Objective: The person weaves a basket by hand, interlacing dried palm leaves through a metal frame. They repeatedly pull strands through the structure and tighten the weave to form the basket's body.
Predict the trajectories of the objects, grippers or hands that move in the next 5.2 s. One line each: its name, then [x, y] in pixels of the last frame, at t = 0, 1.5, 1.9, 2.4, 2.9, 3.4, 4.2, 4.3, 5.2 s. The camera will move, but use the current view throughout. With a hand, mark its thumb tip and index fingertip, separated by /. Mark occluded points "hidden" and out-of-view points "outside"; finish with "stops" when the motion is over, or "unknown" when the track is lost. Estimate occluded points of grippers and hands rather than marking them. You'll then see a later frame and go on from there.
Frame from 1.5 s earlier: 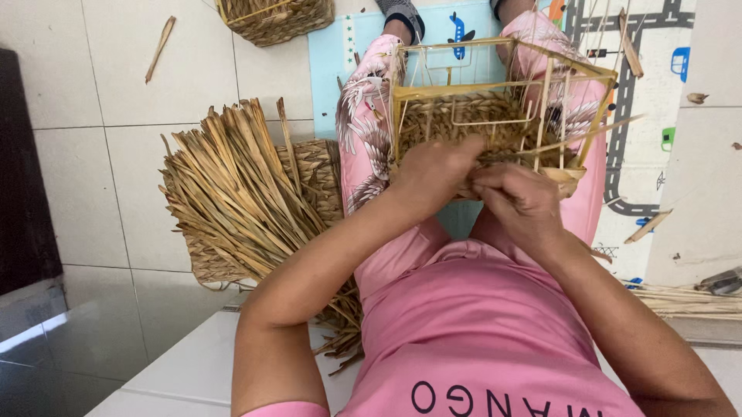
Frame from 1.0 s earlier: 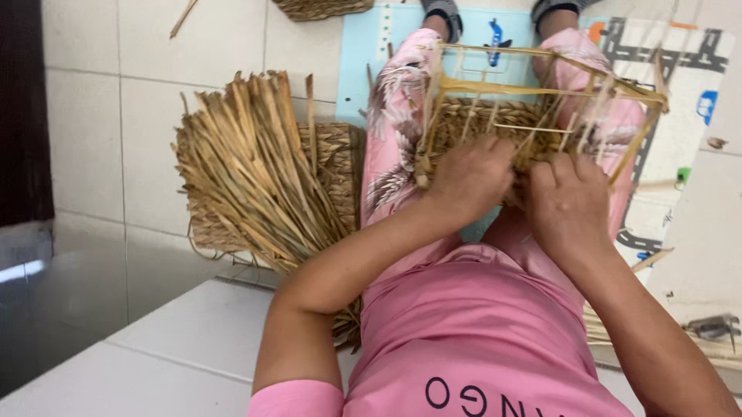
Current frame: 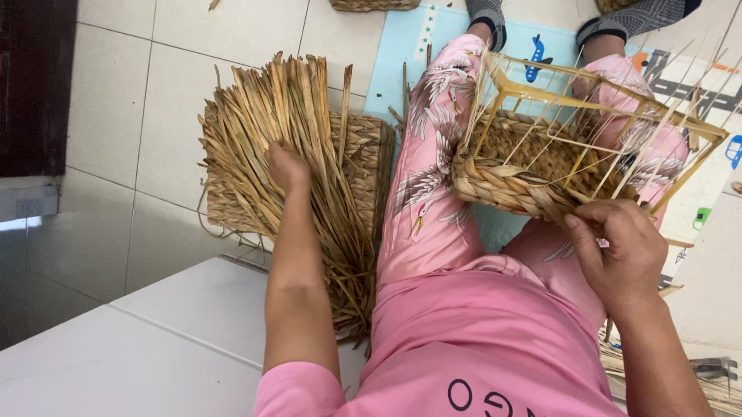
partly woven basket on metal frame: [574, 148] [579, 149] [579, 149] [579, 149] [579, 149] [591, 148] stops
wide golden dried leaf strand: hidden [168, 54] [508, 189] [675, 242] [676, 308] [722, 267] [645, 243] [624, 234] [574, 212]
thin brownish dried leaf strand: hidden [601, 269] [601, 269] [601, 269] [601, 269] [616, 268] hidden hidden [567, 187]
narrow tan dried leaf strand: hidden [652, 235] [652, 235] [652, 235] [652, 235] [703, 176] [659, 206] [660, 204] hidden
left hand: [288, 148]/[285, 144] [141, 94]/[157, 63] [388, 135]/[393, 127] [529, 212]/[526, 203] [537, 227]/[534, 225] [528, 192]/[531, 186] [542, 181]/[559, 165] [544, 180]/[556, 170] [549, 186]/[550, 180]
right hand: [571, 214]/[585, 219] [489, 223]/[499, 209] [633, 270]/[642, 254] [683, 292]/[713, 269] [555, 240]/[557, 224] [583, 201]/[592, 192] [541, 238]/[553, 229] [526, 242]/[532, 234] [593, 185]/[602, 186]

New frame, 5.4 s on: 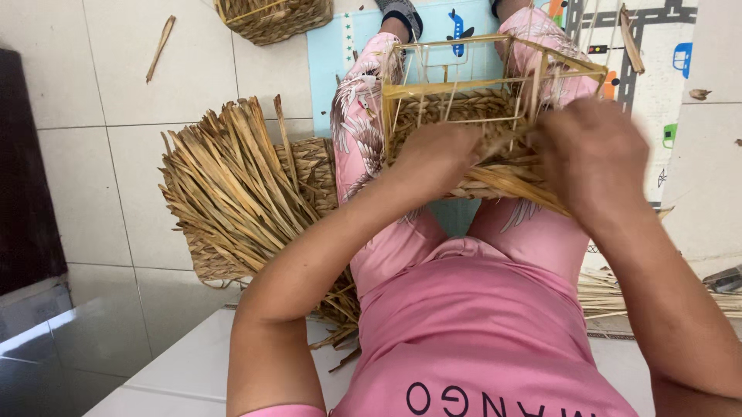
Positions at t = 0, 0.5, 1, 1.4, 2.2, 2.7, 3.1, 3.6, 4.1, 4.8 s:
wide golden dried leaf strand: [510, 183] [501, 191] [492, 198] [493, 205] [527, 235] [526, 232] [532, 234] [531, 161] [569, 111] [587, 149]
thin brownish dried leaf strand: [510, 137] [563, 122] [441, 75] [394, 113] [405, 133] [420, 133] hidden hidden hidden hidden
narrow tan dried leaf strand: hidden hidden hidden hidden [499, 164] [513, 168] [590, 162] [679, 151] [615, 187] [535, 232]
left hand: [480, 153]/[470, 150] [467, 153]/[470, 144] [454, 152]/[455, 151] [460, 158]/[458, 156] [454, 160]/[457, 159] [449, 163]/[455, 160] [488, 156]/[491, 151] [488, 176]/[493, 161] [491, 158]/[487, 143] [486, 191]/[486, 169]
right hand: [529, 136]/[543, 132] [477, 194]/[487, 187] [479, 141]/[480, 132] [485, 153]/[490, 149] [523, 154]/[549, 143] [538, 157]/[553, 153] [656, 162]/[636, 168] [552, 163]/[566, 157] [518, 186]/[527, 186] [498, 170]/[499, 150]

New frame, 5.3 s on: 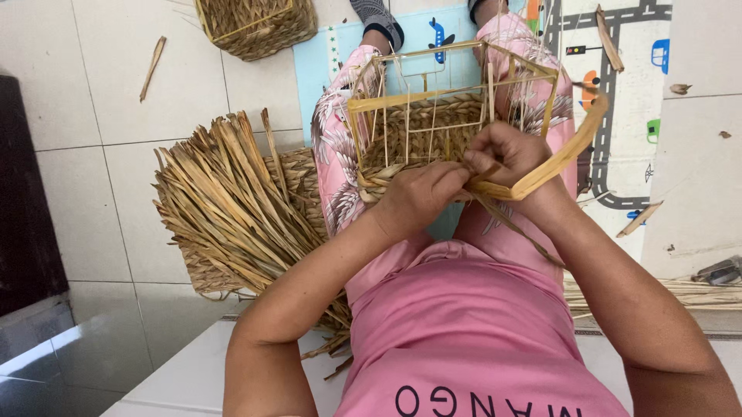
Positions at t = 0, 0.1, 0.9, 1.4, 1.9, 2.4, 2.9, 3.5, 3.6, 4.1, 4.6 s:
partly woven basket on metal frame: [448, 119] [448, 120] [445, 121] [444, 118] [439, 118] [436, 125] [437, 125] [428, 123] stops
wide golden dried leaf strand: [562, 156] [569, 161] [547, 152] [497, 172] [490, 172] [493, 187] [516, 189] [518, 189] [515, 189] [575, 130] [540, 148]
narrow tan dried leaf strand: [516, 228] [520, 233] [512, 232] [515, 231] [667, 169] [567, 143] [551, 158] [577, 163] [603, 169] [628, 152] [528, 248]
left hand: [468, 193]/[469, 171] [467, 194]/[468, 175] [476, 179]/[480, 158] [473, 151]/[465, 118] [472, 161]/[490, 148] [481, 169]/[481, 161] [482, 167]/[489, 160] [496, 164]/[503, 152] [499, 175]/[501, 154] [504, 164]/[498, 160] [500, 173]/[502, 169]
right hand: [469, 157]/[477, 157] [475, 159]/[487, 155] [505, 179]/[506, 161] [506, 182]/[520, 173] [523, 179]/[527, 175] [491, 157]/[485, 131] [542, 166]/[549, 139] [548, 174]/[551, 164] [521, 216]/[537, 187] [534, 182]/[541, 163] [521, 175]/[519, 163]

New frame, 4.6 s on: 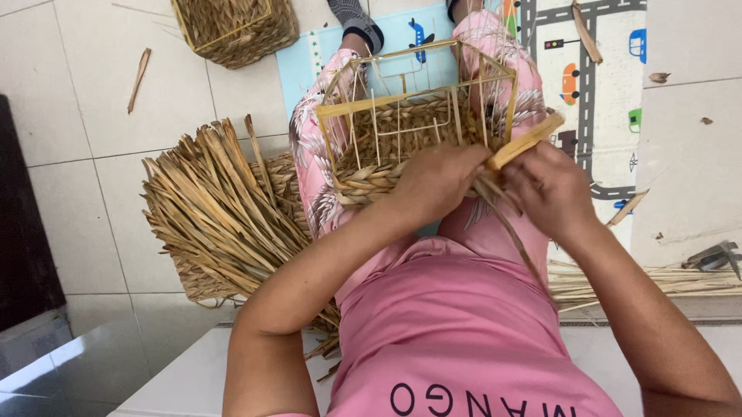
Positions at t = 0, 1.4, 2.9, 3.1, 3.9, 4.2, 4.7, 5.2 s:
wide golden dried leaf strand: [524, 141] [533, 150] [534, 181] [538, 184] [544, 176] stops
long dried leaf strand with brown tip: [260, 160] [260, 160] [260, 160] [260, 160] [260, 160] [259, 163] [266, 159] [93, 175]
narrow tan dried leaf strand: [516, 241] hidden [521, 108] [582, 132] [526, 122] stops
left hand: [483, 167]/[484, 164] [501, 146]/[496, 135] [493, 160]/[497, 152] [497, 170]/[503, 151] [249, 199]/[250, 195] [271, 182]/[267, 184] [276, 172]/[273, 168] [109, 161]/[105, 132]
right hand: [504, 169]/[502, 158] [501, 169]/[506, 169] [533, 133]/[539, 129] [574, 133]/[563, 129] [600, 149]/[600, 160] [627, 142]/[622, 153] [617, 133]/[607, 145] [453, 163]/[461, 149]

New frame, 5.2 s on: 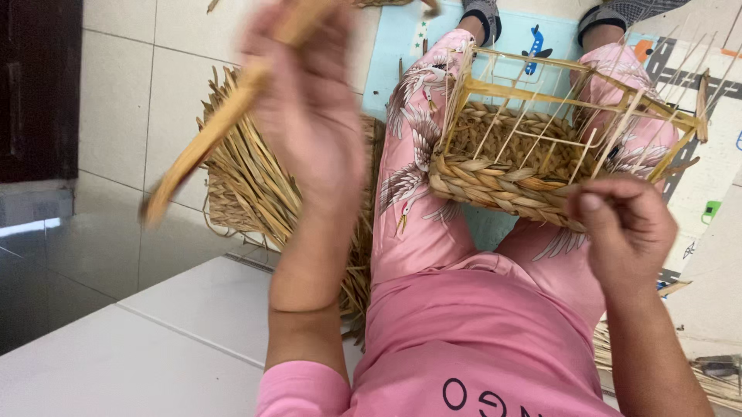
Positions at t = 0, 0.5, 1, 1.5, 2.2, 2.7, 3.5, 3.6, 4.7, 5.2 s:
partly woven basket on metal frame: [551, 145] [551, 145] [551, 145] [521, 138] [513, 136] [517, 137] [515, 135] [514, 133] [514, 136] [545, 145]
wide golden dried leaf strand: [644, 237] [644, 237] [644, 237] [627, 235] [617, 241] [624, 242] [617, 242] [618, 242] hidden hidden
long dried leaf strand with brown tip: [264, 72] [625, 198] [735, 233] outside outside outside outside outside outside [675, 285]
narrow tan dried leaf strand: [674, 180] [674, 180] [674, 180] [688, 170] [720, 165] hidden hidden hidden hidden hidden
left hand: [280, 64]/[285, 31] [478, 152]/[479, 137] [583, 186]/[597, 177] [623, 185]/[622, 177] [591, 181]/[599, 170] [604, 206]/[610, 197] [617, 211]/[623, 202] [624, 212]/[633, 205] [627, 202]/[639, 189] [585, 220]/[598, 198]
right hand: [587, 193]/[601, 182] [687, 216]/[699, 204] [689, 235]/[695, 221] [671, 210]/[672, 200] [629, 202]/[630, 190] [620, 213]/[622, 194] [620, 220]/[620, 216] [618, 219]/[615, 215] [655, 203]/[672, 204] [711, 179]/[706, 174]

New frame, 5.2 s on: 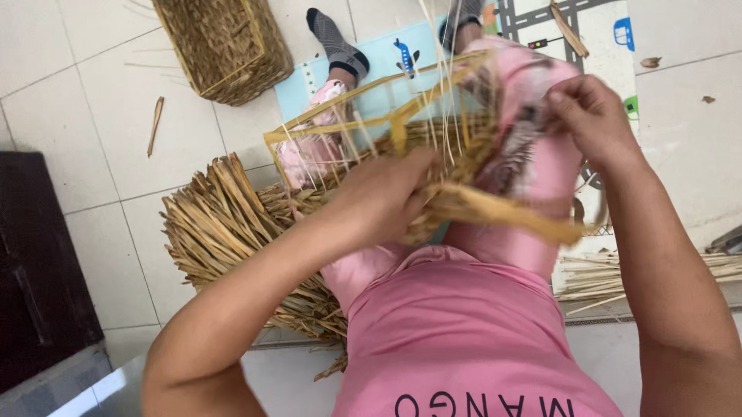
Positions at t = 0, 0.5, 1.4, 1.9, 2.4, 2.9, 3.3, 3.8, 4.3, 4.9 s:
partly woven basket on metal frame: [388, 145] [433, 161] [432, 131] [442, 126] [436, 131] [432, 127] [433, 134] [438, 126] [432, 130] [432, 129]
long dried leaf strand with brown tip: [516, 217] [455, 312] [434, 270] [429, 268] [431, 267] [427, 268] [506, 172] [483, 177] [515, 178] [524, 193]
left hand: [425, 197]/[430, 173] [360, 265]/[366, 249] [349, 204]/[347, 194] [354, 202]/[350, 193] [353, 208]/[356, 192] [349, 189]/[350, 175] [370, 192]/[364, 186] [361, 196]/[356, 185] [371, 191]/[365, 190] [385, 204]/[370, 180]
right hand: [552, 100]/[550, 96] [571, 102]/[561, 96] [391, 211]/[393, 198] [372, 188]/[359, 176] [398, 205]/[388, 180] [403, 222]/[409, 201] [399, 175]/[404, 161] [380, 171]/[372, 172] [396, 191]/[386, 164] [402, 217]/[400, 206]

